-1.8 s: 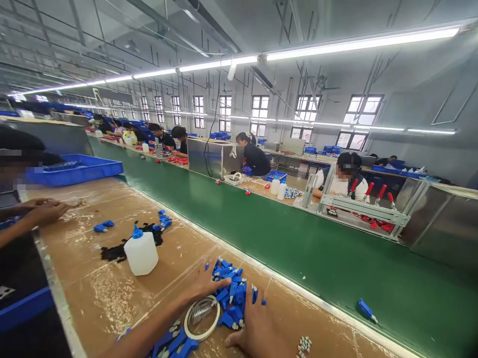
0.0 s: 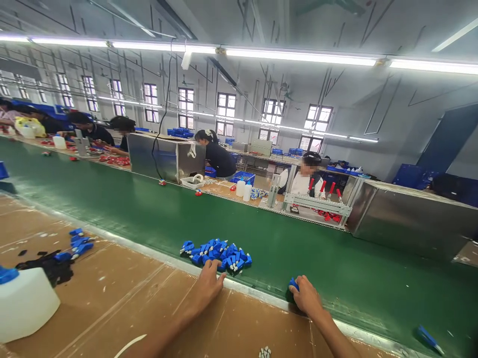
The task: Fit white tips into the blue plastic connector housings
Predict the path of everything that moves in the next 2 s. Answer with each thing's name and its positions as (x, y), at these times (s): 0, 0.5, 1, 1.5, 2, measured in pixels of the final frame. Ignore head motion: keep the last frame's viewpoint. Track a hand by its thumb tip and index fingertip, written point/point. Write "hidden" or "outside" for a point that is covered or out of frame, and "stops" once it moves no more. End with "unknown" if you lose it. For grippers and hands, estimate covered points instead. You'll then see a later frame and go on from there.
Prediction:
blue connector housing with white tip: (294, 285) outside outside outside outside
left hand: (224, 276)/(227, 271) outside outside outside outside
right hand: (292, 287)/(294, 289) outside outside outside outside

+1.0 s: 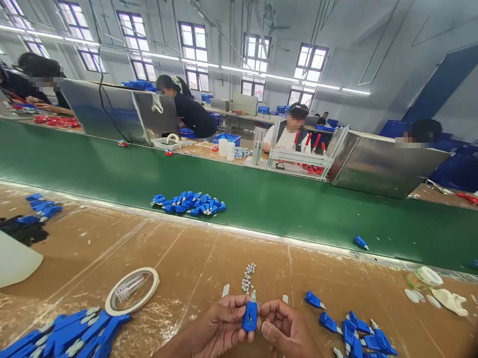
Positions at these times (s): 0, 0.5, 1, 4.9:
blue connector housing with white tip: (250, 314) (248, 323) (231, 305) (246, 327)
left hand: (250, 310)/(255, 314) (252, 320)/(252, 321) (240, 302)/(245, 305) (253, 326)/(257, 336)
right hand: (264, 329)/(255, 320) (254, 322)/(247, 319) outside unknown

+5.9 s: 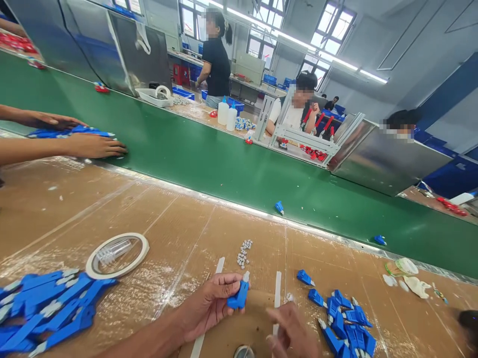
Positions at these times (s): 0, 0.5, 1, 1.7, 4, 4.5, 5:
blue connector housing with white tip: (240, 293) (212, 242) (221, 245) (221, 246) (237, 286) stops
blue connector housing with white tip: (279, 208) (279, 208) (267, 201) (276, 233) stops
left hand: (244, 284)/(244, 287) (211, 245)/(216, 228) (223, 242)/(223, 239) (223, 241)/(225, 240) (243, 277)/(234, 289) (243, 281)/(235, 286) (245, 284)/(237, 294)

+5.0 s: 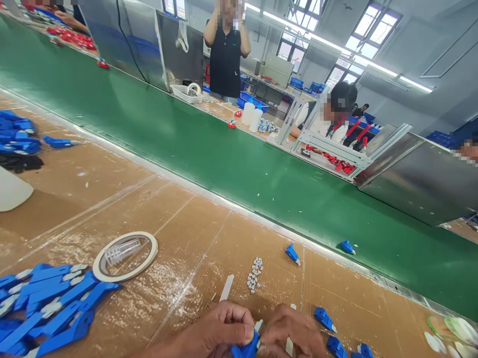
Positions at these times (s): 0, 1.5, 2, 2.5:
blue connector housing with white tip: (247, 345) outside (222, 299) (200, 248)
blue connector housing with white tip: (347, 247) (347, 247) (347, 247) (327, 241)
left hand: (257, 332)/(245, 339) (243, 344)/(236, 345) (250, 229)/(245, 225) (322, 245)/(320, 236)
right hand: (259, 352)/(257, 352) outside/(266, 355) (290, 338)/(284, 330) (303, 323)/(297, 324)

